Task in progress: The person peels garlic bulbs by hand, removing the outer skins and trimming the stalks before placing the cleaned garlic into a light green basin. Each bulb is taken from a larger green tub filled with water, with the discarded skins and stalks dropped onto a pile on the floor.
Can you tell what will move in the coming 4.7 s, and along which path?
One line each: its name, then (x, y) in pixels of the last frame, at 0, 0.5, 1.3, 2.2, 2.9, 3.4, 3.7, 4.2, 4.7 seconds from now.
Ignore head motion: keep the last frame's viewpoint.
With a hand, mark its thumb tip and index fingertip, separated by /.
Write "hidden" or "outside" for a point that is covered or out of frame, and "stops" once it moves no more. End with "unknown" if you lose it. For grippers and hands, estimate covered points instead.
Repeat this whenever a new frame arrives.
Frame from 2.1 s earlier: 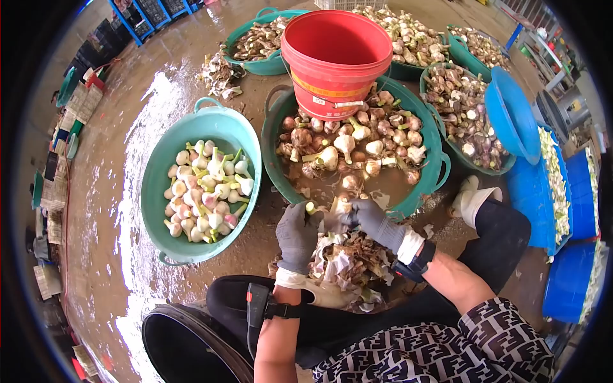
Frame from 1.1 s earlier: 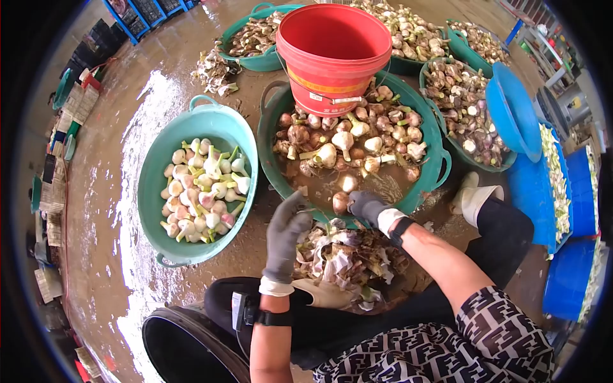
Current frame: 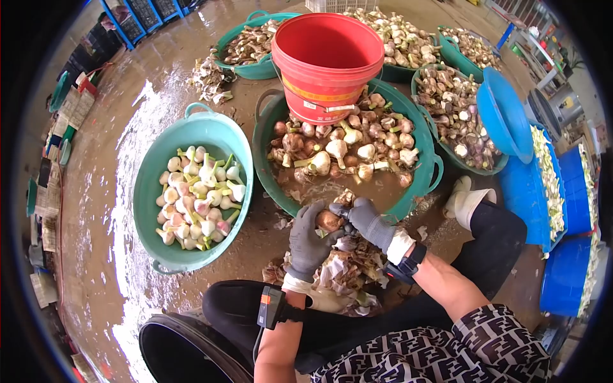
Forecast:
garlic bulb: (329, 221) (325, 220) (322, 215) (300, 219) (290, 199) hidden hidden hidden hidden
garlic bulb: hidden hidden hidden hidden hidden (340, 200) (335, 208) (330, 221) (323, 221)
small knife: (344, 221) (345, 227) (346, 224) hidden (327, 207) (336, 211) (341, 214) (350, 218) (350, 220)
left hand: (342, 232)/(322, 203) (314, 214)/(315, 208) (322, 222)/(309, 199) (287, 215)/(292, 205) (275, 202)/(288, 191) (229, 195)/(244, 182) (326, 225)/(306, 193) (347, 236)/(321, 199) (326, 225)/(319, 204)
right hand: (331, 208)/(342, 217) (336, 217)/(337, 217) (340, 220)/(345, 212) (371, 225)/(377, 207) (335, 213)/(330, 208) (351, 200)/(347, 183) (351, 209)/(350, 203) (336, 211)/(345, 218) (343, 207)/(343, 212)

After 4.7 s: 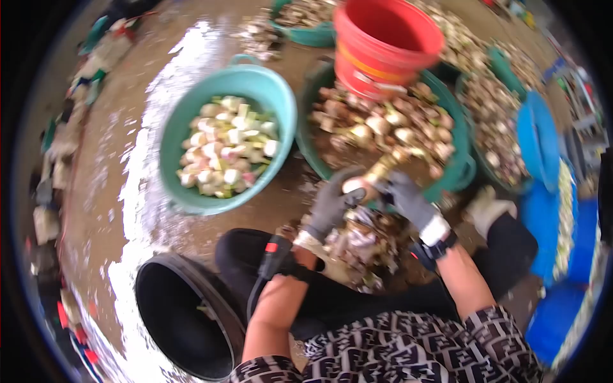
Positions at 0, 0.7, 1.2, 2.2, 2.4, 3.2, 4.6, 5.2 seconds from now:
garlic bulb: (357, 188) (352, 178) (268, 129) hidden hidden hidden hidden hidden
garlic bulb: hidden hidden hidden hidden (393, 145) (373, 182) (305, 154) hidden
left hand: (361, 191)/(356, 170) (352, 177)/(340, 168) (254, 146)/(268, 130) (350, 160)/(356, 159) (360, 170)/(355, 158) (380, 196)/(371, 167) (283, 160)/(294, 143) (284, 148)/(315, 130)
right hand: (378, 178)/(377, 183) (374, 189)/(373, 186) (397, 212)/(394, 204) (385, 155)/(383, 160) (406, 159)/(407, 156) (385, 177)/(385, 181) (408, 207)/(409, 197) (368, 185)/(368, 179)

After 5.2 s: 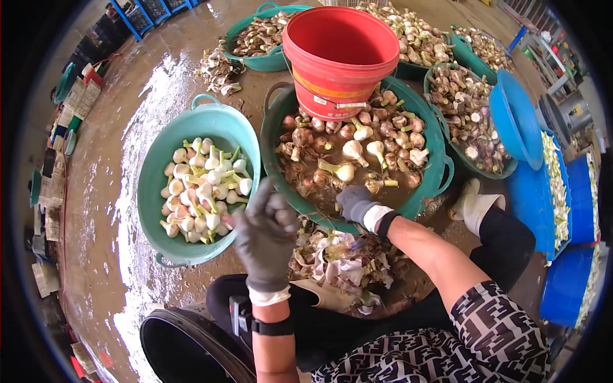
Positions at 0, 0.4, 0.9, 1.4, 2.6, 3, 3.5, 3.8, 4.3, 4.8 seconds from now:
garlic bulb: hidden (346, 216) (345, 219) (340, 214) (308, 198) (341, 204) (308, 189) hidden hidden hidden
garlic bulb: hidden hidden hidden hidden hidden hidden (374, 188) (374, 188) (347, 211) (339, 210)
small knife: hidden (362, 208) (363, 212) (362, 218) hidden (368, 203) (373, 201) (375, 200) (379, 198) (362, 214)
left hand: (241, 208)/(271, 180) (360, 230)/(338, 194) (359, 234)/(344, 197) (334, 214)/(339, 199) (290, 202)/(294, 197) (332, 208)/(326, 198) (280, 202)/(281, 191) (261, 188)/(278, 173) (356, 227)/(343, 189) (345, 217)/(336, 192)
right hand: (346, 209)/(345, 203) (352, 200)/(354, 202) (348, 205)/(352, 199) (355, 212)/(352, 207) (417, 208)/(412, 196) (364, 205)/(363, 195) (378, 223)/(380, 218) (387, 199)/(382, 185) (367, 195)/(362, 202) (356, 205)/(358, 209)

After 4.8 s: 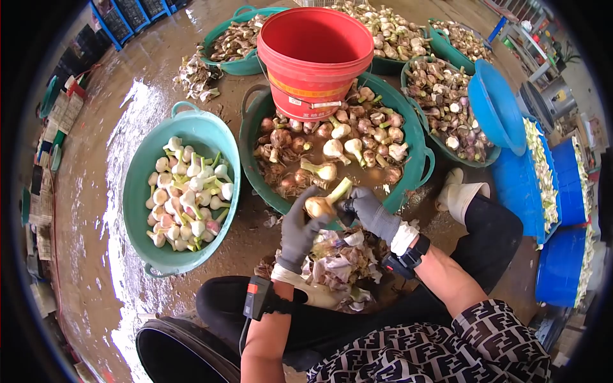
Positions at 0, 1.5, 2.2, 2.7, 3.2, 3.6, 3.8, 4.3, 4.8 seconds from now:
garlic bulb: (320, 208) (321, 210) (318, 201) (312, 214) (294, 204) (312, 214) (315, 223) (320, 223) (272, 202)
small knife: (343, 210) hidden hidden hidden hidden (330, 210) (327, 215) hidden hidden
left hand: (324, 214)/(315, 190) (332, 223)/(316, 193) (301, 204)/(302, 194) (312, 209)/(306, 207) (274, 208)/(277, 192) (305, 215)/(298, 200) (311, 224)/(310, 208) (316, 225)/(313, 209) (252, 200)/(261, 189)
right hand: (336, 202)/(338, 206) (325, 194)/(333, 202) (331, 203)/(333, 182) (344, 196)/(341, 203) (380, 219)/(373, 210) (325, 211)/(327, 203) (330, 215)/(331, 211) (340, 217)/(343, 212) (334, 258)/(338, 245)

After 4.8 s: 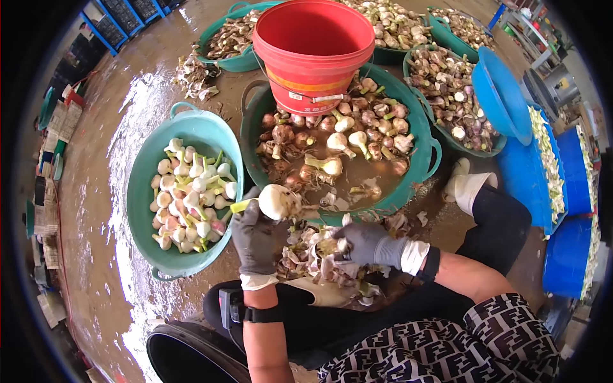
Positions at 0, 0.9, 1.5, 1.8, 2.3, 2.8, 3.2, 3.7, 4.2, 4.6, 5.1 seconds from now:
garlic bulb: hidden hidden (329, 209) (329, 206) (317, 204) (311, 212) (179, 296) hidden hidden hidden hidden
left hand: (255, 202)/(264, 189) (269, 198)/(281, 187) (338, 220)/(323, 190) (338, 220)/(321, 191) (305, 202)/(315, 198) (295, 203)/(301, 199) (174, 275)/(174, 278) (251, 225)/(253, 198) (339, 224)/(316, 187) (340, 223)/(305, 183) (312, 207)/(302, 189)
right hand: (342, 256)/(346, 242) (368, 193)/(366, 187) (325, 194)/(334, 200) (333, 198)/(338, 201) (330, 208)/(329, 193) (336, 217)/(336, 210) (358, 243)/(350, 231) (331, 189)/(330, 182) (329, 197)/(337, 201) (329, 199)/(331, 193) (333, 201)/(330, 200)

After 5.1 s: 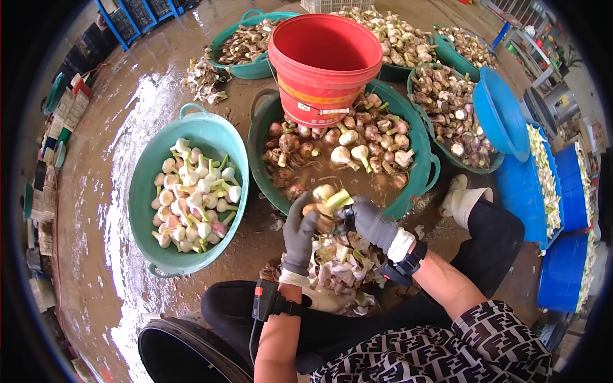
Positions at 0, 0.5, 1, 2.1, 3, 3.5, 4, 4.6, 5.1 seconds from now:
large garlic bulb: (325, 193) (325, 193) (325, 193) (331, 206) (308, 223) (309, 213) (289, 213) (313, 226) (315, 226)
small knife: (346, 216) (338, 222) hidden hidden hidden (351, 220) (342, 219) (332, 218) hidden
left hand: (316, 212)/(306, 195) (292, 205)/(310, 207) (297, 211)/(299, 206) (324, 226)/(293, 192) (285, 207)/(310, 212) (292, 206)/(289, 199) (268, 208)/(274, 200) (305, 222)/(298, 212) (292, 218)/(295, 209)
right hand: (335, 209)/(332, 208) (341, 219)/(332, 209) (367, 221)/(367, 202) (336, 198)/(335, 188) (338, 221)/(337, 213) (340, 220)/(335, 217) (389, 212)/(384, 205) (333, 220)/(335, 212) (344, 221)/(348, 214)

